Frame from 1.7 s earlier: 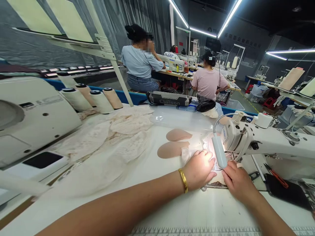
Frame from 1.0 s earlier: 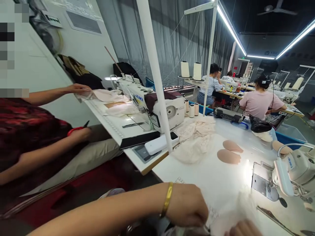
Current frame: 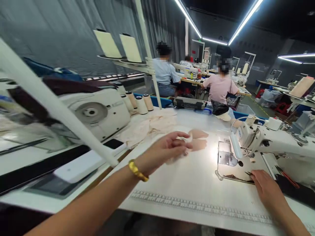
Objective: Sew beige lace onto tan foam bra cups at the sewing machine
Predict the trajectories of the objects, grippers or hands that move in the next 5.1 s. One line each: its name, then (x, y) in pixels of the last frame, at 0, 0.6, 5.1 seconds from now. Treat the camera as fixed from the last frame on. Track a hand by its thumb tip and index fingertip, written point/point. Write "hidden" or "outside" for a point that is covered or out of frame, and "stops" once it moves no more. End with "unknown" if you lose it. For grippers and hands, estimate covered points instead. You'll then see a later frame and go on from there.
black thread snips: (251, 174) (222, 177) (263, 177)
beige lace piece: (178, 156) (209, 174) hidden
right hand: (252, 177)/(248, 175) (227, 180)/(226, 184) unknown

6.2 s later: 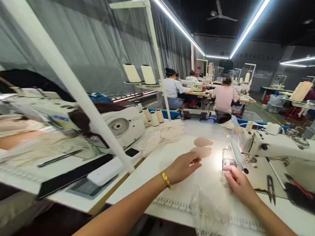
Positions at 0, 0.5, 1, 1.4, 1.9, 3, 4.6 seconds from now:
beige lace piece: (211, 206) (214, 205) (214, 202) (217, 206) (224, 175) (215, 161) (212, 149)
tan foam bra cup: (202, 152) (204, 151) (209, 159) (214, 187) (223, 167) (230, 175) (226, 152)
left hand: (197, 164)/(197, 164) (200, 158)/(201, 158) (211, 151)/(208, 158) (227, 180)/(230, 171) (214, 169)/(212, 174) (229, 178)/(224, 180) (230, 158)/(228, 161)
right hand: (224, 171)/(221, 171) (229, 168)/(227, 165) (233, 165)/(229, 165) (228, 180)/(226, 171) (230, 173)/(221, 170) (241, 179)/(233, 180) (240, 173)/(236, 174)

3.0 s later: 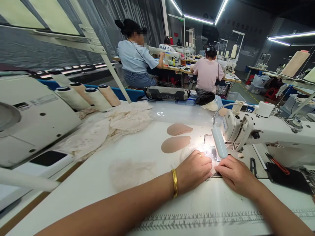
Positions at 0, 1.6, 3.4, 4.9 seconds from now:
beige lace piece: (194, 154) (190, 141) (197, 187) (210, 197)
tan foam bra cup: (213, 168) (207, 142) (209, 177) (215, 181)
left hand: (211, 171)/(205, 174) (212, 149)/(211, 152) unknown
right hand: (224, 171)/(216, 173) (224, 163)/(220, 164) (212, 181)/(217, 160) (224, 164)/(219, 171)

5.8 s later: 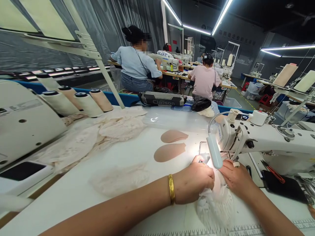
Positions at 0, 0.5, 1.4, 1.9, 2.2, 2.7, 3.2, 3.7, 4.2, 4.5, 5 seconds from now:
beige lace piece: (215, 202) (216, 202) (213, 193) (211, 187) (211, 180) (209, 181) (204, 160) (212, 169) (210, 170) (209, 167) (209, 166)
tan foam bra cup: (219, 186) (218, 184) (215, 178) (212, 171) (211, 168) (211, 168) (210, 166) (207, 178) (208, 171) (209, 169) (209, 167)
left hand: (199, 188)/(208, 195) (201, 191)/(209, 196) (198, 178)/(203, 180) (195, 175)/(199, 176) (199, 170)/(204, 173) (197, 174)/(203, 174) (207, 198)/(200, 179) (195, 182)/(199, 183) (197, 170)/(205, 175) (200, 167)/(208, 173) (200, 166)/(206, 172)
right hand: (224, 171)/(218, 173) (225, 171)/(218, 173) (228, 170)/(221, 173) (227, 173)/(221, 179) (230, 166)/(222, 162) (228, 169)/(222, 165) (224, 172)/(219, 176) (228, 176)/(226, 183) (222, 171)/(215, 173) (224, 169)/(217, 166) (222, 171)/(217, 169)

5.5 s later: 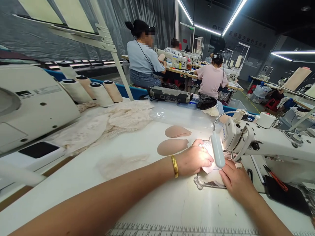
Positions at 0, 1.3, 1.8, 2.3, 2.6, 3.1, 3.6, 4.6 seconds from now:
beige lace piece: (211, 163) (210, 160) (205, 152) (207, 150) (206, 147) (201, 146) stops
tan foam bra cup: (210, 165) (210, 163) (208, 157) (209, 152) (207, 147) stops
beige lace piece: (122, 167) (122, 167) (122, 167) (122, 167) (122, 167) (122, 167) (135, 177) (177, 191)
left hand: (202, 163)/(204, 170) (202, 166)/(205, 168) (207, 177)/(202, 180) unknown
right hand: (223, 171)/(217, 168) (227, 170)/(224, 165) (226, 180)/(219, 184) (224, 174)/(217, 174) (224, 171)/(217, 167) (224, 178)/(218, 171) (203, 198)/(194, 195) (200, 167)/(199, 178)

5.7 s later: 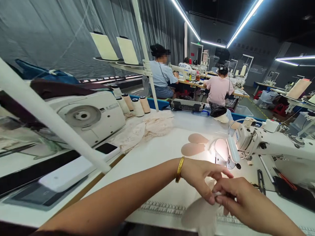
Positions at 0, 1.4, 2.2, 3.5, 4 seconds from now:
beige lace piece: (209, 213) (197, 157) (203, 154) (206, 151) hidden
tan foam bra cup: (197, 213) (218, 178) (222, 173) (218, 169) hidden
left hand: (214, 215)/(231, 183) (217, 173)/(216, 176) (221, 168)/(221, 171) (223, 157)/(225, 160) unknown
right hand: (218, 198)/(216, 205) (232, 178)/(223, 179) (233, 172)/(228, 174) (230, 170)/(229, 171) unknown

